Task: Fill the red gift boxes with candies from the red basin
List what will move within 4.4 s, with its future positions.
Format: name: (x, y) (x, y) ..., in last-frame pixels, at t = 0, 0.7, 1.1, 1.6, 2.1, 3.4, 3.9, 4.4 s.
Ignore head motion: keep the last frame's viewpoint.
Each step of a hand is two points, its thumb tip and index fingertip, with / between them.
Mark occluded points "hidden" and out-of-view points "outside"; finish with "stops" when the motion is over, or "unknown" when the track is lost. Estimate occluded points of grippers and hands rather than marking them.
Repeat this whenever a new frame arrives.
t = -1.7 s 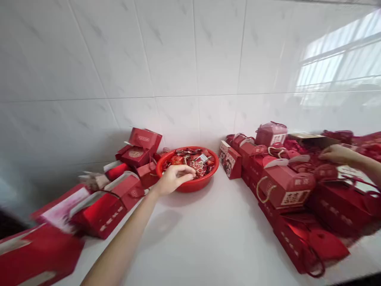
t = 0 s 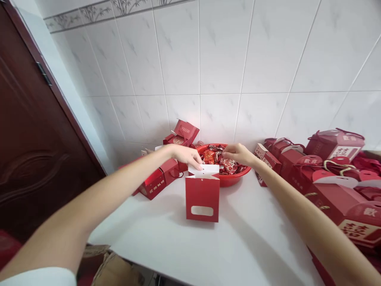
red gift box with oval window: (202, 196) (217, 197) stops
left hand: (202, 170)/(200, 167) (219, 176)/(217, 174) (221, 177)/(222, 175) (225, 159)/(223, 155) (224, 152)/(221, 155) (230, 170)/(220, 172) (225, 161)/(219, 166) (222, 151)/(222, 151)
right hand: (224, 155)/(223, 158) (226, 167)/(228, 165) (227, 161)/(229, 160) (229, 146)/(228, 153) (226, 150)/(227, 152) (231, 151)/(232, 148) (234, 150)/(238, 145) (227, 153)/(229, 149)

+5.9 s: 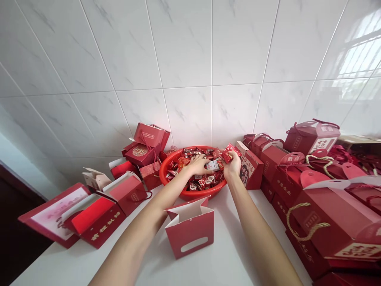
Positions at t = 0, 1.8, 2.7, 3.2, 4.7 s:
left hand: (213, 174)/(211, 164) (217, 166)/(219, 162) (212, 169)/(218, 170) (214, 170)/(219, 170) (203, 158)/(208, 152)

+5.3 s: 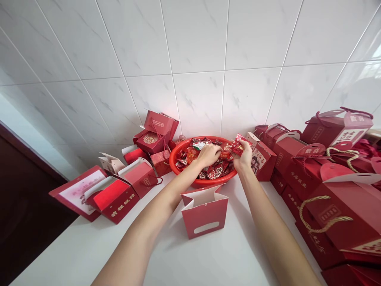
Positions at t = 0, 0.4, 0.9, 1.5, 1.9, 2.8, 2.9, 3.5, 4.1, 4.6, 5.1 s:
red gift box with oval window: (205, 214) (205, 214) (205, 214) (205, 214) (205, 214) (205, 214) (205, 214) (202, 206) (199, 206) (203, 210) (198, 204)
bunch of red wrapped candies: (238, 145) (231, 145) (231, 146) (232, 146) (230, 146) (235, 150) (236, 152) (230, 160) (224, 161) (217, 164) (213, 165)
small dark red wrapped candy: hidden hidden hidden hidden (196, 162) (192, 173) (190, 192) hidden hidden hidden hidden
left hand: (218, 151)/(222, 154) (215, 142)/(220, 142) (220, 149)/(222, 143) (190, 152)/(195, 152) (193, 168)/(200, 166) (198, 182)/(200, 175) (194, 197)/(204, 196) (189, 181)/(206, 193) (186, 172)/(204, 180) (184, 178)/(206, 183) (192, 168)/(198, 167)
right hand: (239, 141)/(239, 140) (233, 141)/(233, 140) (232, 140)/(232, 140) (231, 139)/(233, 140) (229, 140)/(231, 141) (229, 141)/(231, 144) (233, 143)/(235, 145) (223, 153)/(224, 160) (217, 158)/(222, 164) (212, 159)/(214, 166) (208, 160)/(209, 166)

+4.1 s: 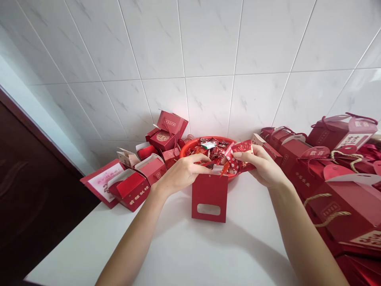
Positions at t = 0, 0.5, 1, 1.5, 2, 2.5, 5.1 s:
bunch of red wrapped candies: (236, 156) (230, 159) (226, 160) (220, 162) (216, 167) hidden hidden
left hand: (200, 166)/(216, 174) (197, 172)/(217, 177) (206, 163)/(211, 162) (207, 183)/(213, 165) (206, 184)/(214, 167) (205, 179)/(213, 155) (194, 156)/(195, 156)
right hand: (231, 153)/(234, 159) (225, 155)/(227, 161) (222, 155)/(222, 161) (211, 159)/(212, 166) (203, 171)/(201, 163) (224, 153)/(219, 156) unknown

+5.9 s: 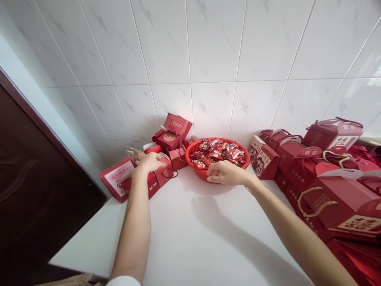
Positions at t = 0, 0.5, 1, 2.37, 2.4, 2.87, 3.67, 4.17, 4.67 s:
pinkish-red gift box with cord handles: (163, 168) (192, 193) (215, 199) (221, 203) stops
red and gold candy packets: (259, 186) (259, 186) (259, 186) (259, 186) (259, 186) (261, 186) (237, 146) (229, 144) (227, 146)
left hand: (168, 164)/(162, 162) (186, 183)/(189, 187) (208, 181)/(210, 186) (211, 175)/(205, 183) (210, 172)/(205, 180) (201, 162)/(206, 159) (212, 155)/(213, 151) (217, 148)/(215, 141) (217, 149)/(214, 148)
right hand: (209, 179)/(210, 180) (204, 177)/(202, 181) (222, 192)/(234, 193) (257, 179)/(252, 173) (259, 181)/(252, 174) (259, 187)/(255, 183) (232, 145)/(234, 144) (223, 146)/(223, 143) (216, 158)/(218, 145)

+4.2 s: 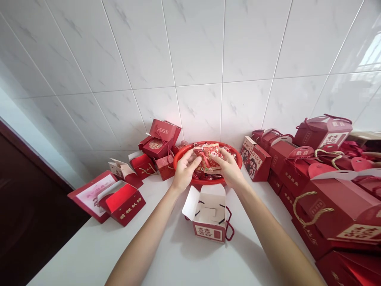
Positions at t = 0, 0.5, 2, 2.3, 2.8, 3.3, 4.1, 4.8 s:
red and gold candy packets: (211, 154) (209, 156) (234, 143) (235, 144) (236, 143) (237, 147) (217, 151) (208, 161)
red candy packet with round emblem: hidden hidden hidden hidden hidden (200, 155) (209, 153) (208, 165)
left hand: (202, 157)/(201, 148) (202, 158)/(200, 156) (196, 170)/(197, 168) (198, 154)/(196, 153) (201, 157)/(204, 150) (207, 153)/(206, 154) (211, 156)/(210, 157) (194, 166)/(197, 160)
right hand: (209, 154)/(210, 150) (202, 168)/(206, 153) (228, 148)/(229, 147) (229, 148)/(230, 147) (227, 149)/(228, 146) (226, 151)/(228, 148) (212, 154)/(213, 152) (211, 166)/(211, 160)

